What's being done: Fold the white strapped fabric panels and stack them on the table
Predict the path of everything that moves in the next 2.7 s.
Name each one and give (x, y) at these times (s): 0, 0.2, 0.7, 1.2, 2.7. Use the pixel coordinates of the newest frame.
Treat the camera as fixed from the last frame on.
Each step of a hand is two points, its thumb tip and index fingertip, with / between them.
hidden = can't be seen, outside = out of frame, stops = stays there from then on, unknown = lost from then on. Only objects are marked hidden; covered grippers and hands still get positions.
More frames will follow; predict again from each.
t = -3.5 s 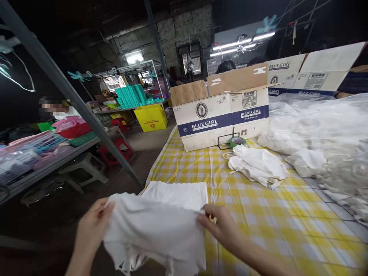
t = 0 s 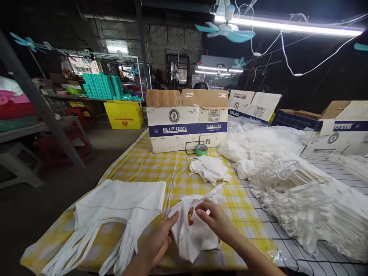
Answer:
white strapped fabric panel: (195, 228) (195, 237) (186, 245) (186, 236) (202, 237)
left hand: (179, 212)/(187, 209) (182, 216)/(192, 214) (172, 205)/(176, 211) (178, 219)/(178, 206) (182, 233)/(179, 230)
right hand: (199, 208)/(197, 211) (203, 205)/(198, 188) (234, 187)/(226, 184) (217, 214)/(215, 213) (226, 207)/(228, 212)

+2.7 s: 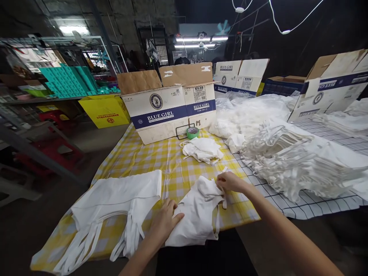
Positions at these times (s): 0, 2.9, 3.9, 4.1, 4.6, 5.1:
white strapped fabric panel: (197, 212) hidden (197, 182) (198, 180) (200, 181) (201, 180)
left hand: (181, 212)/(178, 210) (112, 211)/(113, 208) (175, 182)/(173, 166) (174, 198)/(175, 182) (168, 198)/(176, 187) (179, 188)/(182, 177)
right hand: (219, 181)/(221, 186) (305, 183)/(323, 189) (225, 167)/(222, 161) (227, 184)/(223, 172) (235, 183)/(228, 182) (229, 179)/(226, 168)

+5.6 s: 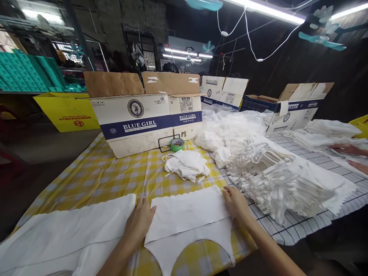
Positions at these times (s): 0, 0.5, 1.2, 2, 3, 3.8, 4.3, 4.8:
white strapped fabric panel: (190, 221) (188, 213) stops
left hand: (153, 205)/(150, 204) (156, 199)/(156, 194) (187, 210)/(185, 192) (174, 215)/(168, 199) (210, 227)/(211, 204) (216, 250)/(216, 221) (232, 240)/(226, 213) (233, 239)/(227, 212)
right hand: (225, 191)/(223, 190) (217, 184)/(215, 178) (212, 191)/(211, 180) (217, 189)/(215, 178) (217, 193)/(215, 181) (258, 267)/(252, 263) outside outside

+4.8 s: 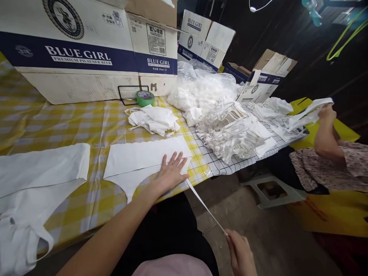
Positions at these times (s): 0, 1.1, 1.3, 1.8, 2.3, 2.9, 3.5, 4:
left hand: (188, 175)/(187, 158) (209, 186)/(211, 198) (199, 177)/(200, 186) (171, 158)/(171, 161) (169, 155)/(173, 157) (170, 156)/(169, 159) stops
right hand: (228, 239)/(222, 232) (209, 188)/(205, 181) (206, 181)/(200, 179) (187, 160)/(185, 161) (178, 154)/(175, 154) (170, 154)/(169, 155) (173, 159)/(170, 157) (177, 157)/(173, 160)

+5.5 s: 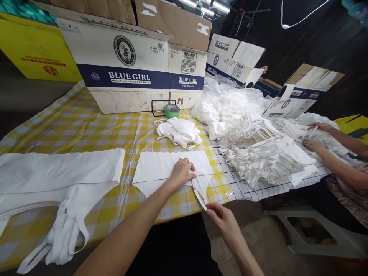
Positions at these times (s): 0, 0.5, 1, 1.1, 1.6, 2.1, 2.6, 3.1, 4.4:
white strapped fabric panel: (173, 171) (173, 169) (177, 172) (177, 170) (178, 173) (178, 177) (180, 173) (181, 172) (177, 176)
left hand: (196, 175)/(194, 172) (184, 169)/(189, 165) (162, 197)/(166, 176) (163, 199)/(166, 175) (164, 200)/(166, 175) (198, 225)/(202, 196) (189, 210)/(191, 208) (187, 211)/(190, 207) (157, 217)/(163, 217)
right hand: (209, 209)/(207, 209) (212, 221)/(210, 215) (149, 243)/(139, 263) (160, 248)/(152, 263) (202, 274)/outside (211, 218)/(205, 220) (209, 191)/(202, 183) (199, 194)/(193, 197) (233, 240)/(223, 239)

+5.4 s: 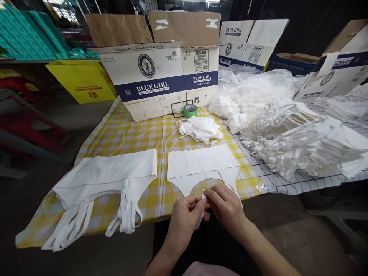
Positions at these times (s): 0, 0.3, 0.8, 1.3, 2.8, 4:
left hand: (208, 199)/(210, 210) (192, 180)/(192, 174) (191, 171)/(191, 172) (192, 169)/(190, 171) (182, 178)/(192, 172) (194, 184)/(194, 162)
right hand: (208, 198)/(204, 194) (207, 184)/(206, 186) (195, 172)/(196, 172) (194, 169)/(191, 168) (192, 196)/(185, 190) (186, 228)/(183, 233)

